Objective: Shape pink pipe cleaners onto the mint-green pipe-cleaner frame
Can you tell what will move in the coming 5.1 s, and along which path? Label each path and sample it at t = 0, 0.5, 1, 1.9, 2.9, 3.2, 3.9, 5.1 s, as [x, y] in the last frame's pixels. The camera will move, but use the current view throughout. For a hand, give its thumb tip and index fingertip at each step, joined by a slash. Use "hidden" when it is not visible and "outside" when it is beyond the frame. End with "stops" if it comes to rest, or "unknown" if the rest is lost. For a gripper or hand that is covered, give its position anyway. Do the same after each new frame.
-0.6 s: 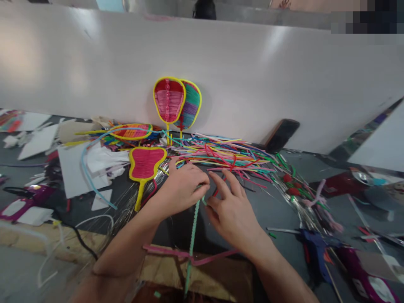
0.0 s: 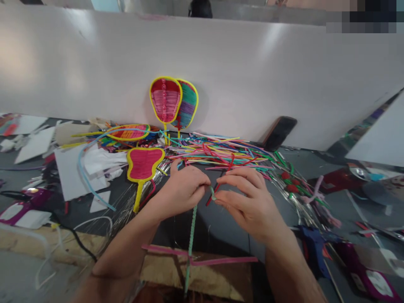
mint-green pipe-cleaner frame with pink crosspiece: [192, 236] [196, 236] [196, 234] [198, 239] [194, 244] [194, 247] [193, 244] [189, 246]
left hand: [204, 186]/[209, 189] [213, 194]/[214, 200] [208, 184]/[213, 192] [203, 203]/[215, 187] [199, 196]/[205, 178] [196, 196]/[207, 177] [199, 196]/[206, 177] [198, 199]/[201, 183]
right hand: [220, 198]/[215, 198] [225, 176]/[224, 179] [229, 179]/[227, 184] [218, 198]/[217, 194] [200, 205]/[203, 208] [201, 206]/[203, 208] [200, 204]/[202, 208] [215, 200]/[212, 193]

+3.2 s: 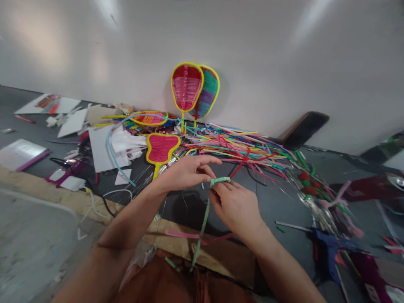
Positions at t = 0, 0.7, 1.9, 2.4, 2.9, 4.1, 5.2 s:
mint-green pipe-cleaner frame with pink crosspiece: [204, 224] [203, 221] [201, 221] [208, 225] [211, 222] [169, 224] [121, 256]
left hand: [210, 180]/[222, 164] [212, 180]/[221, 164] [212, 182]/[216, 168] [216, 180]/[232, 162] [212, 167]/[209, 145] [184, 183]/[184, 180] [128, 228]/[143, 220]
right hand: [213, 190]/[214, 193] [213, 188]/[214, 192] [229, 184]/[226, 179] [224, 184]/[226, 192] [231, 181]/[229, 187] [185, 180]/[190, 186] [146, 166]/[141, 168]

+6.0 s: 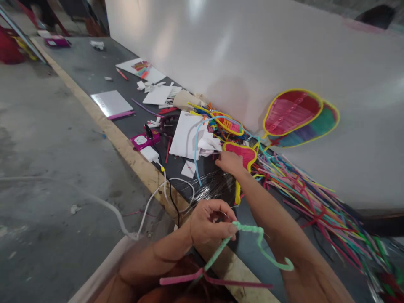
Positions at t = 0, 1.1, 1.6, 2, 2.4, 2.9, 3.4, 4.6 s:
mint-green pipe-cleaner frame with pink crosspiece: [217, 254] [238, 235] [219, 223] [196, 221] [185, 214] [183, 216] [182, 217] [323, 273]
left hand: [238, 230]/[234, 224] [248, 195]/[241, 189] [220, 173]/[212, 173] [191, 171]/[184, 170] [183, 169]/[178, 171] [180, 169]/[174, 171] [180, 171]/[174, 175] [349, 238]/[331, 229]
right hand: [218, 161]/[220, 160] [323, 217]/[309, 208] [284, 209]/[276, 204] [221, 162]/[216, 160] [215, 169]/[211, 170] [216, 160]/[218, 160] [222, 164]/[221, 166] [398, 263]/[375, 252]

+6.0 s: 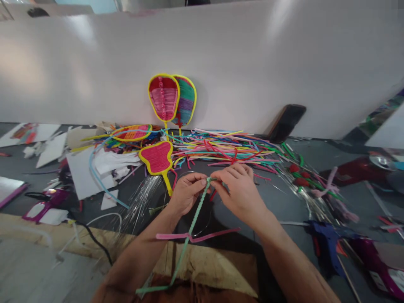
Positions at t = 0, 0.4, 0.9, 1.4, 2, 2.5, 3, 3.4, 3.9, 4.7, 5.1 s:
mint-green pipe-cleaner frame with pink crosspiece: [195, 219] [196, 220] [195, 223] [193, 229] [200, 231] [198, 228] [207, 201] [229, 147] [194, 152] [169, 163] [165, 163]
thin silver wire: [208, 221] [208, 222] [206, 228] hidden hidden hidden hidden hidden hidden [192, 201] [195, 204]
left hand: [207, 181]/[207, 179] [209, 184]/[208, 182] [210, 185]/[207, 185] [217, 199]/[214, 185] [224, 196]/[214, 180] [225, 194]/[218, 177] [162, 144]/[163, 136] [199, 226]/[205, 217] [213, 178]/[220, 181] [200, 176]/[201, 178] [203, 175]/[202, 175]
right hand: [213, 182]/[211, 180] [216, 181]/[210, 183] [216, 182]/[211, 186] [218, 193]/[212, 199] [222, 197]/[211, 197] [228, 193]/[225, 195] [275, 170]/[268, 170] [285, 161]/[279, 161] [233, 180]/[221, 182] [216, 183]/[209, 181] [214, 182]/[209, 178]

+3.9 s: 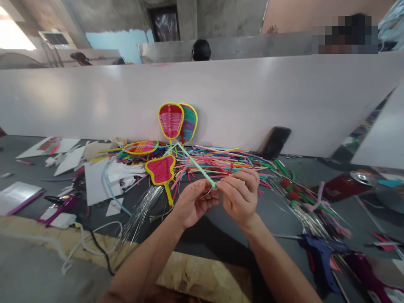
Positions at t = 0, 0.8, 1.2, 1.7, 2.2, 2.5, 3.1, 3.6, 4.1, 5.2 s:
mint-green pipe-cleaner frame with pink crosspiece: [193, 162] [172, 171] [169, 171] [161, 169] [158, 171] [152, 178] [147, 189] [146, 193] [146, 195] [148, 202]
thin silver wire: hidden [189, 204] [192, 206] [194, 211] [196, 212] [196, 214] [193, 214] stops
left hand: [206, 183]/[213, 187] [197, 182]/[198, 185] [199, 182]/[199, 183] [204, 182]/[204, 183] [203, 183]/[204, 184] [204, 184]/[204, 184] [204, 183]/[204, 184] [204, 183]/[203, 184] [205, 184]/[206, 185] [205, 186]/[206, 186]
right hand: [224, 186]/[214, 187] [210, 189]/[205, 187] [208, 188]/[204, 184] [210, 187]/[206, 185] stops

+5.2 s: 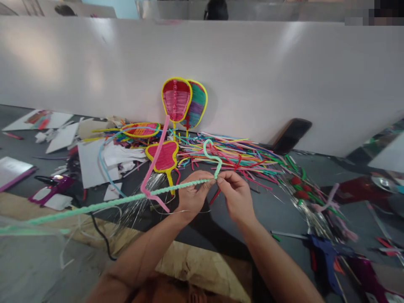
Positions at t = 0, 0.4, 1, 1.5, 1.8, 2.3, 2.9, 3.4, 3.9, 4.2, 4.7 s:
mint-green pipe-cleaner frame with pink crosspiece: [149, 194] [155, 174] [157, 165] [158, 162] [165, 160] [171, 159] [175, 155] [178, 152] [182, 152] [184, 152] [184, 155]
thin silver wire: [197, 212] [201, 214] [200, 211] [200, 211] [200, 209] [203, 207] [203, 212] [203, 210] [203, 205] stops
right hand: [219, 179]/[218, 180] [218, 181]/[215, 182] [218, 180]/[214, 178] [220, 183]/[212, 182] [218, 185]/[209, 184] [218, 178]/[216, 179] [217, 187]/[219, 186] stops

